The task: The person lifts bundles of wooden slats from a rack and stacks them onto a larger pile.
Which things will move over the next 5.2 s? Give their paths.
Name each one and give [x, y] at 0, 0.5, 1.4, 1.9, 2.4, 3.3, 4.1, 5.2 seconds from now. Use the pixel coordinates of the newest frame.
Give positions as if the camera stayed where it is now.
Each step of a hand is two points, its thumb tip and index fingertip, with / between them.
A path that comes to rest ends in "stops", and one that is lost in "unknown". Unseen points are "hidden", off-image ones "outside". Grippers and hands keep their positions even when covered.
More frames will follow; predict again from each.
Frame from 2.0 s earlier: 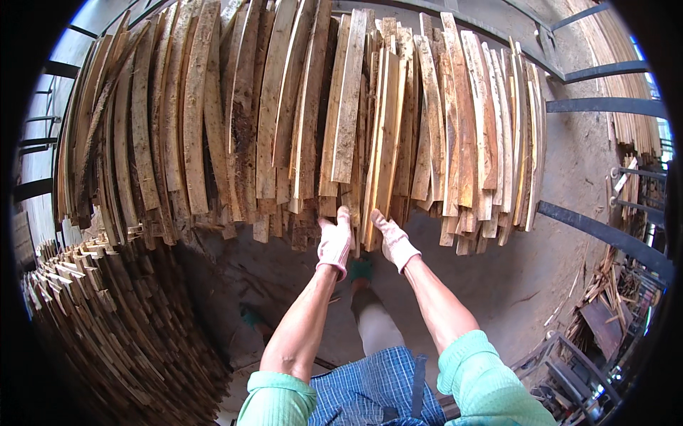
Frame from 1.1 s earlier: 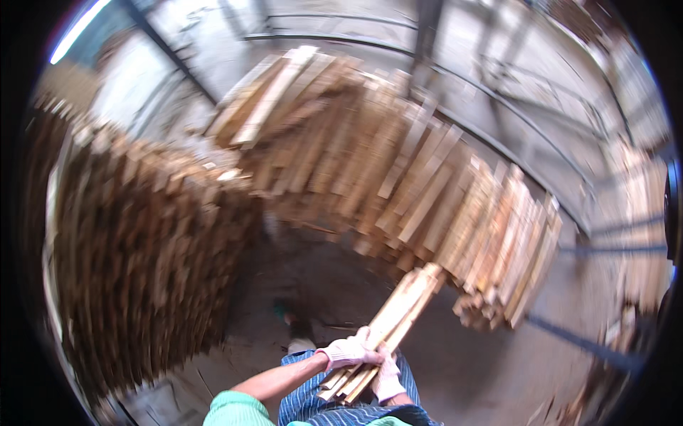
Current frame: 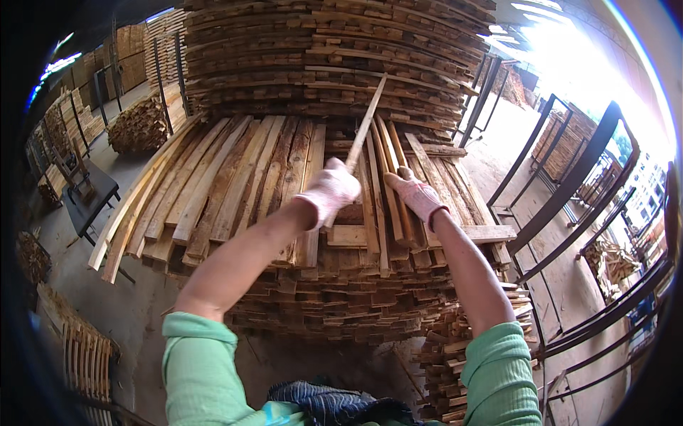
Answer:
bundle of pale wooden slats: [384, 192] [381, 201] [404, 199] [402, 203] [390, 201] [363, 194] [342, 196] [324, 195]
pair of long yellowish slats: [141, 192] [141, 192] [141, 192] [141, 192] [141, 192] [141, 192] [141, 192] [132, 232]
thin brown wooden slat: hidden hidden [459, 239] [459, 239] [459, 239] [459, 239] [459, 239] [321, 127]
left hand: [361, 186]/[354, 180] [313, 209]/[311, 185] [370, 175]/[350, 156] [363, 173]/[348, 159] [361, 177]/[349, 156] [350, 122]/[335, 123] [296, 173]/[288, 177] [124, 194]/[137, 192]
right hand: [398, 181]/[413, 169] [378, 172]/[397, 160] [409, 186]/[415, 158] [410, 185]/[421, 158] [393, 178]/[398, 160] [371, 186]/[389, 173] [373, 179]/[357, 168] [368, 163]/[353, 139]

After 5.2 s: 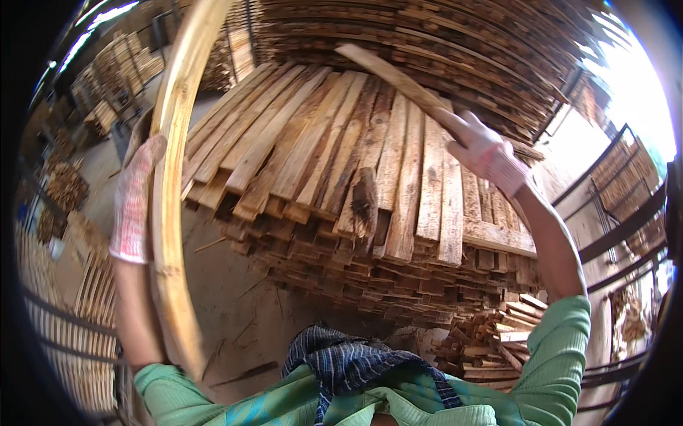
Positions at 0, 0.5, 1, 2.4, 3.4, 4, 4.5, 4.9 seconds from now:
pair of long yellowish slats: [169, 181] [242, 303] [280, 227] [203, 301] [248, 114] [277, 137] [262, 160] [449, 210]
thin brown wooden slat: [411, 91] [332, 114] [333, 33] [347, 79] stops
left hand: [163, 137]/[181, 135] [227, 299]/[242, 289] [305, 212]/[307, 220] [197, 288]/[201, 288] [299, 202]/[291, 175] [426, 281]/[430, 258] [410, 354]/[410, 347] [374, 371]/[379, 363]
right hand: [452, 141]/[439, 111] [377, 136]/[366, 116] [379, 59]/[368, 46] [319, 158]/[303, 139] [351, 175]/[316, 114] [384, 180]/[361, 141] [377, 193]/[347, 165] [461, 225]/[486, 191]

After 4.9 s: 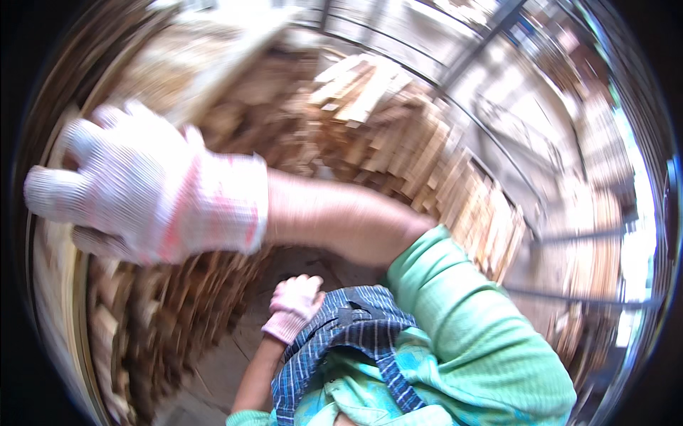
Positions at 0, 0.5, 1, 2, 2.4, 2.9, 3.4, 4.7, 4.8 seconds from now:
bundle of rough brown slats: hidden [459, 179] [460, 178] [473, 194] [472, 201] [492, 184] [372, 237] [51, 328] [54, 332]
left hand: [324, 296]/[317, 286] [419, 261]/[413, 258] [403, 203]/[390, 221] [436, 224]/[425, 227] [451, 234]/[433, 224] [477, 219]/[458, 194] [424, 275]/[225, 221] unknown
right hand: [105, 239]/[61, 202] [432, 276]/[431, 276] [438, 189]/[451, 196] [450, 234]/[440, 234] [457, 225]/[444, 226] [485, 206]/[468, 200] [345, 130]/[295, 95] [177, 70]/[162, 66] [175, 71]/[162, 68]

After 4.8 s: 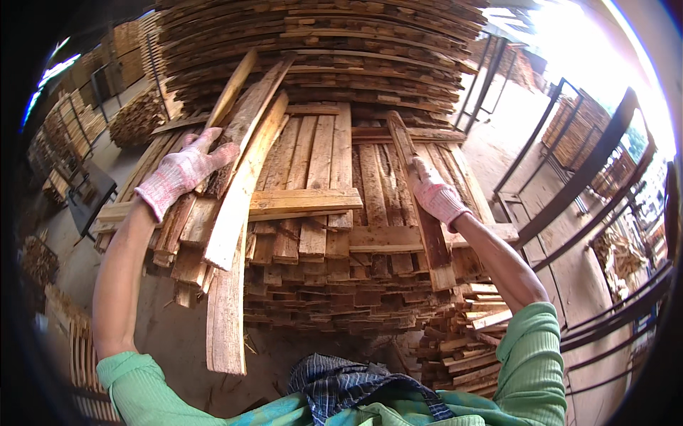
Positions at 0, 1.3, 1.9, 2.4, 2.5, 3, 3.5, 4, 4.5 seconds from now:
bundle of rough brown slats: [221, 192] [237, 195] [200, 181] [188, 190] [186, 183] [173, 201] [177, 196] [159, 173] [462, 198]
dark bark-edged slat: [423, 200] [382, 191] stops
flat tan wooden slat: hidden [359, 203] [359, 203] [359, 203] [359, 203] [321, 168] [314, 183] hidden hidden
wide orange-tan slat: hidden [244, 202] [244, 202] [244, 202] [244, 202] [244, 202] [329, 188] [413, 192] [400, 196]
long wide pale slat: [226, 288] [268, 307] stops
left hand: [238, 156]/[218, 132] [233, 160]/[223, 127] [200, 188]/[198, 147] [201, 180]/[192, 139] [201, 160]/[191, 132] [196, 178]/[185, 143] [200, 179]/[186, 144] [173, 141]/[165, 120] [447, 160]/[442, 156]
right hand: [419, 183]/[415, 170] [297, 158]/[302, 134] [405, 179]/[406, 151] [370, 176]/[368, 158] [380, 188]/[370, 170] [321, 136]/[311, 127] [310, 157]/[311, 124] [393, 164]/[391, 168] [437, 125]/[433, 122]

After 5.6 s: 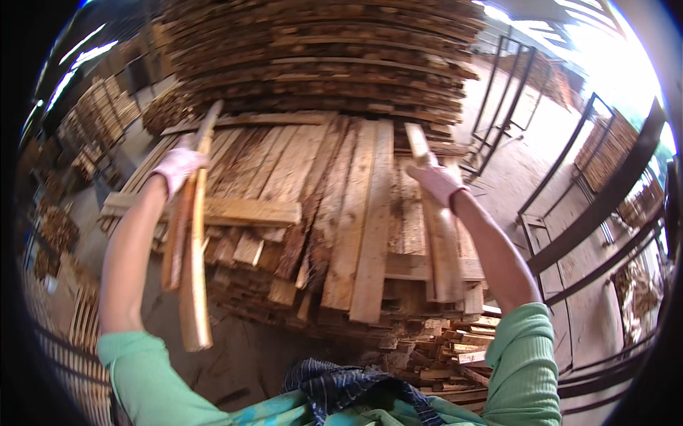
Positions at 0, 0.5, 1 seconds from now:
long wide pale slat: [195, 240] [363, 187] [231, 148]
narrow reddish-brown slat: [179, 218] [372, 175] [433, 222]
left hand: [208, 158]/[191, 134] [328, 96]/[305, 82] [226, 78]/[238, 89]
right hand: [411, 173]/[424, 168] [362, 137]/[343, 139] [429, 214]/[419, 199]

